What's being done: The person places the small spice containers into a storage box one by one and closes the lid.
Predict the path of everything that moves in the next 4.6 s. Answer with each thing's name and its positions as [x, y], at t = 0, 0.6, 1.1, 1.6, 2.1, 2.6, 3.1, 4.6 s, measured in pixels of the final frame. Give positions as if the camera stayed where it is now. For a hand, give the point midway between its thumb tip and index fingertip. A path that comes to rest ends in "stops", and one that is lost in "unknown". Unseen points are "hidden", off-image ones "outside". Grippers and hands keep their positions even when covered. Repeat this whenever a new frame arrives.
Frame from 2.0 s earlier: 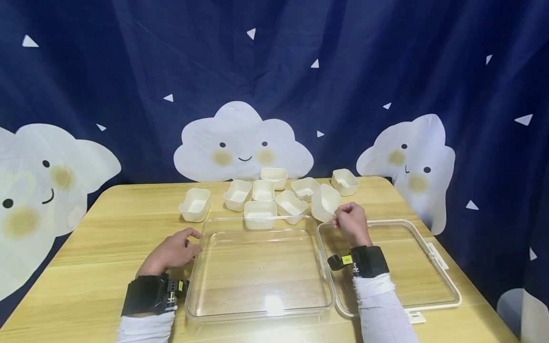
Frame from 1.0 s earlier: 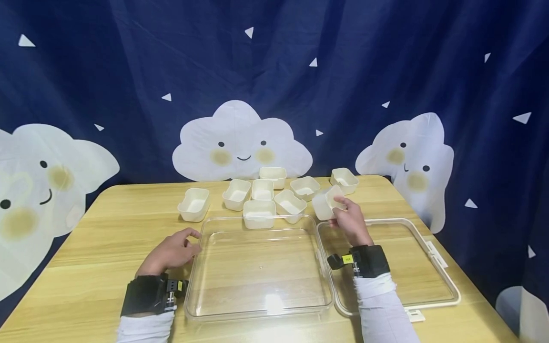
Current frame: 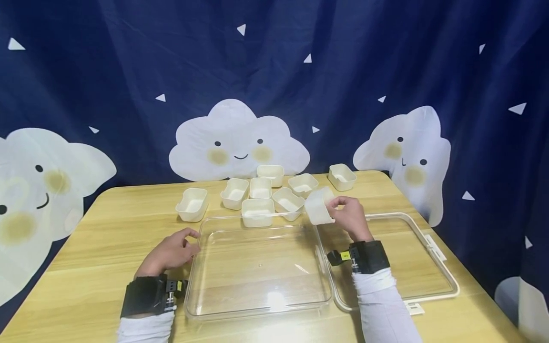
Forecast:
small cream spice container: [320, 206] [318, 206] [315, 202] [315, 203] [313, 203] [311, 209] [310, 211] [302, 213]
right hand: [327, 209] [329, 204] [329, 204] [327, 206] [327, 206] [327, 207] [325, 203] [317, 204]

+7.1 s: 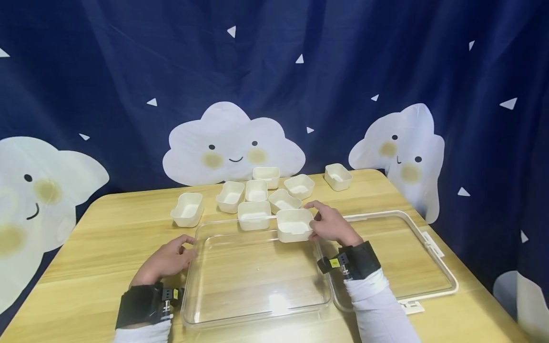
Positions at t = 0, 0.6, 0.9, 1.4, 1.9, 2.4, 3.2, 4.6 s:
right hand: [307, 216] [306, 218] [306, 219] [309, 226] [308, 229] [308, 229] [307, 229] [311, 215]

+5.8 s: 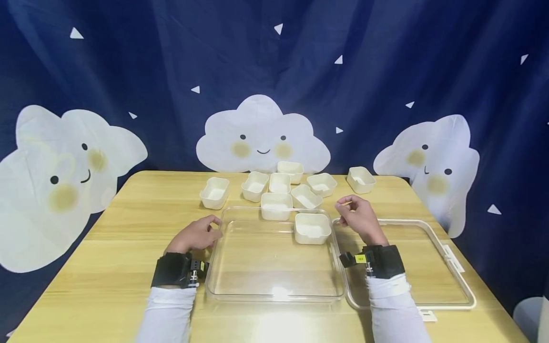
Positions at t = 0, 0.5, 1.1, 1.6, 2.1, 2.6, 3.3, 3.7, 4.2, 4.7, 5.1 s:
right hand: [336, 207] [335, 205] [329, 203] [325, 203] [321, 206] [319, 206] [321, 206] [319, 202] [321, 198] [322, 193] [325, 190]

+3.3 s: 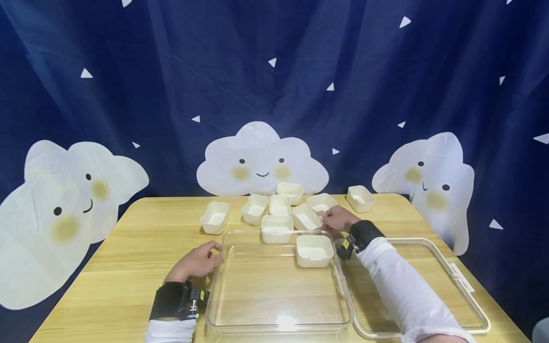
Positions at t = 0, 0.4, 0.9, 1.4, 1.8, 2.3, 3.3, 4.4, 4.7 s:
small cream spice container: [307, 218] [305, 217] [305, 213] [306, 207] [309, 207] [309, 207] [316, 214] [324, 217] [324, 219]
right hand: [321, 224] [319, 221] [321, 217] [322, 211] [324, 208] [324, 210] [331, 213] [333, 212] [336, 213]

